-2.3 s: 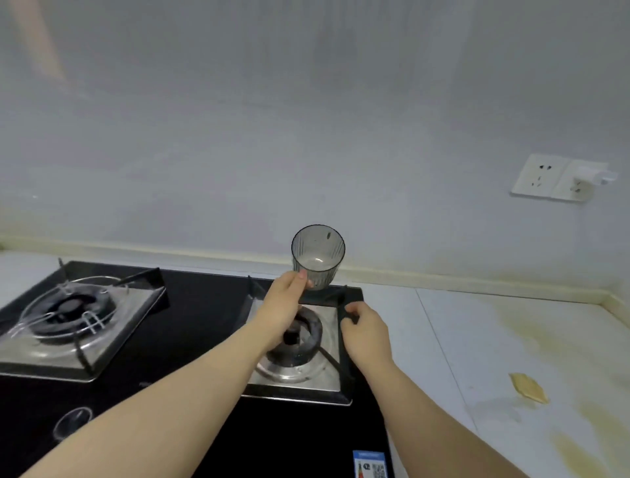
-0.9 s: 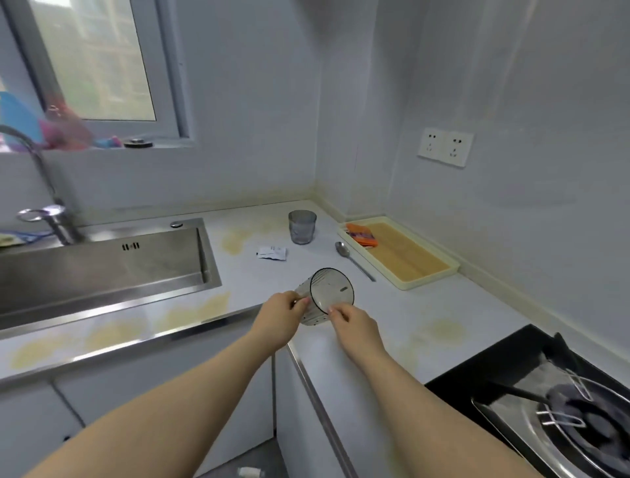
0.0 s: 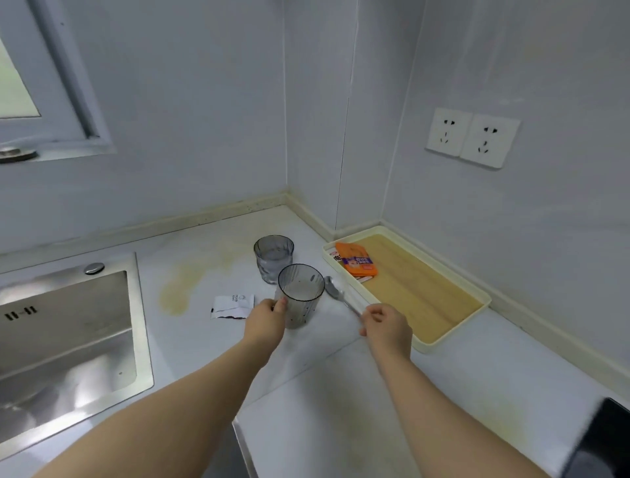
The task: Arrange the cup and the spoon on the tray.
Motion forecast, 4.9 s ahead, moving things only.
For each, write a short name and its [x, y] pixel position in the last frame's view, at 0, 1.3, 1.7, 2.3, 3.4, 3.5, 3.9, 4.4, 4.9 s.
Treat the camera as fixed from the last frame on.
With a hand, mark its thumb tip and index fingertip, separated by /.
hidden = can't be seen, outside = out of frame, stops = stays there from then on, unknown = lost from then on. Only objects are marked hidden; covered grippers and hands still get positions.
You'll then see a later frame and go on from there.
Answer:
gray ribbed mug: [299, 295] [300, 276] stops
clear plastic spoon: [353, 301] hidden hidden hidden hidden hidden hidden outside outside
left hand: [282, 294]/[283, 307] [251, 291]/[243, 285] [95, 339]/[102, 341] outside unknown
right hand: [369, 312]/[363, 312] [325, 308]/[318, 308] [180, 332]/[168, 340] outside outside outside outside outside outside

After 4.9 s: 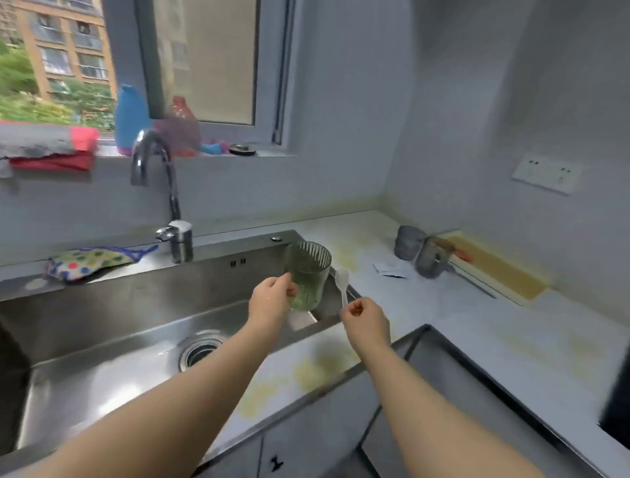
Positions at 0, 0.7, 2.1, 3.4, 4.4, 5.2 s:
green ribbed mug: [307, 276] [459, 277] [464, 269] [466, 262] stops
metal spoon: [471, 280] [471, 280] [471, 280] hidden [530, 277] [531, 279]
clear plastic spoon: [343, 287] [519, 285] hidden hidden [550, 257] [533, 250]
left hand: [286, 275]/[296, 289] [445, 274]/[453, 282] [448, 261]/[450, 271] [470, 258]/[463, 244] [499, 270]/[498, 269] [517, 287]/[514, 280]
right hand: [347, 306]/[346, 313] [504, 313]/[501, 313] [485, 294]/[482, 293] [481, 295]/[478, 293] [523, 285]/[524, 284] [533, 285]/[523, 286]

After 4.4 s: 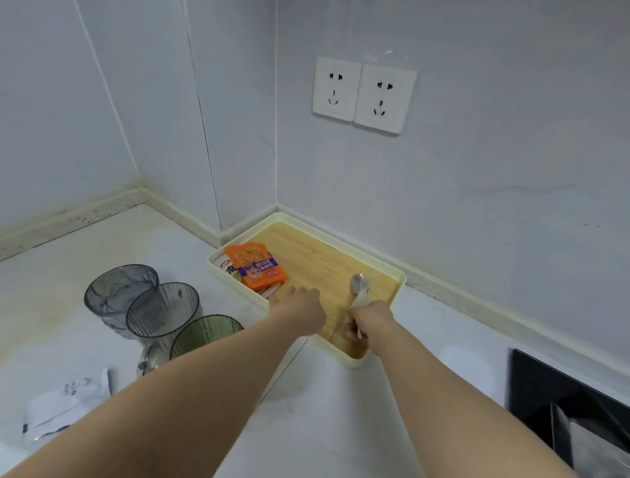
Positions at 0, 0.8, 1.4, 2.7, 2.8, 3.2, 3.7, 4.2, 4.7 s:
gray ribbed mug: [163, 320] [163, 320] [163, 320] [163, 320] [163, 320] [163, 320] [163, 320] [169, 319] [177, 285]
green ribbed mug: [205, 337] [205, 337] [205, 337] [205, 337] [205, 337] [205, 337] [205, 337] [204, 373] [219, 327]
clear plastic spoon: [359, 301] [329, 327] stops
left hand: [306, 308]/[313, 293] [341, 326]/[342, 302] [342, 334]/[346, 299] [331, 349]/[341, 317] [330, 343]/[339, 304] [306, 316]/[320, 295] [176, 307]/[199, 293] [135, 362]/[159, 330] [184, 315]/[184, 283]
right hand: [352, 313]/[350, 317] [364, 313]/[353, 314] [362, 315]/[356, 298] [366, 335]/[361, 332] [374, 330]/[367, 330] [346, 316]/[336, 307] [211, 331]/[221, 313] [172, 382]/[219, 296] [204, 335]/[230, 266]

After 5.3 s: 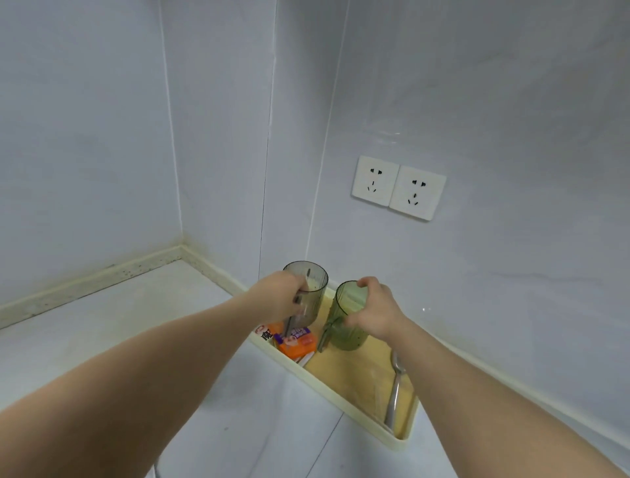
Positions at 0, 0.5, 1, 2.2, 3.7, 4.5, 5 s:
gray ribbed mug: [304, 292] [315, 282] [312, 277] stops
green ribbed mug: [348, 316] [346, 303] [337, 295] stops
blue-gray textured tumbler: hidden hidden hidden [190, 360] [372, 327] [378, 320] [374, 324]
left hand: [300, 301]/[303, 288] [315, 288]/[320, 276] [305, 280]/[320, 265] [218, 357]/[194, 314] [396, 325]/[376, 300] [400, 333]/[389, 312] [423, 459]/[414, 428]
right hand: [341, 320]/[355, 281] [341, 302]/[352, 276] [331, 297]/[343, 265] [255, 366]/[259, 350] [405, 349]/[406, 356] [419, 355]/[412, 358] outside/[458, 467]

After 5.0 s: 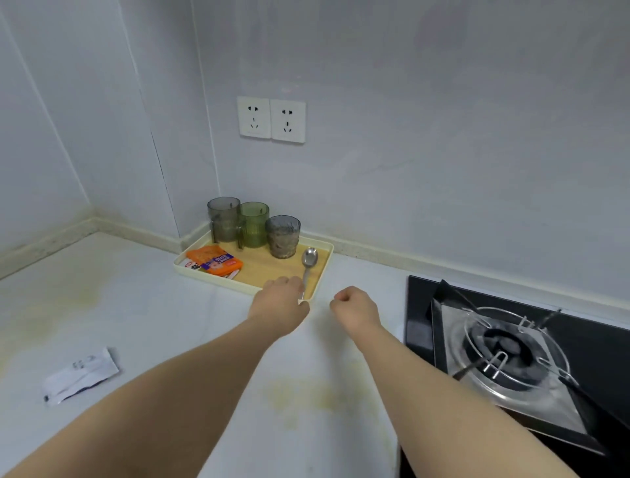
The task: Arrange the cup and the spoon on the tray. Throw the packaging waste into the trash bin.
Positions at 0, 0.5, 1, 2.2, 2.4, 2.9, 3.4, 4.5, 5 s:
left hand: [305, 295]/[302, 282] [397, 442]/[391, 408] outside outside outside outside outside outside outside
right hand: [336, 301]/[332, 296] [446, 461]/[434, 445] outside outside outside outside outside outside outside

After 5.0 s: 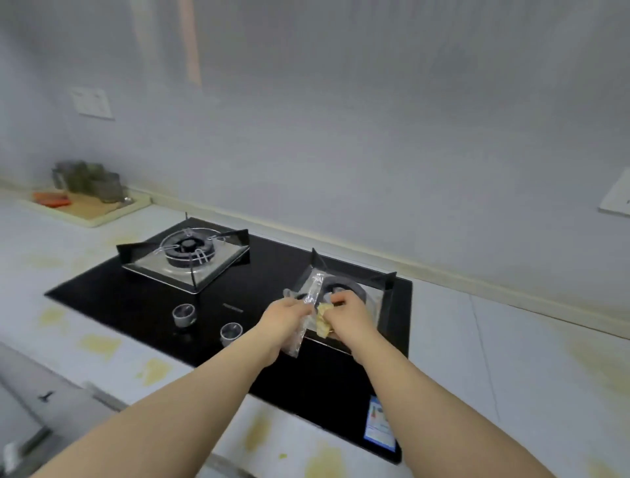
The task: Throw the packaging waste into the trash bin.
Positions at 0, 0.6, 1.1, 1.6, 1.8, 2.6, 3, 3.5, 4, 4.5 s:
clear plastic wrapper: [304, 311] outside outside outside outside outside outside outside outside hidden
small yellow wrapper: [323, 319] outside outside outside outside outside outside outside outside hidden
left hand: [310, 307]/[309, 313] outside outside outside outside outside outside outside outside unknown
right hand: [327, 310]/[324, 296] outside outside outside outside outside outside outside outside unknown

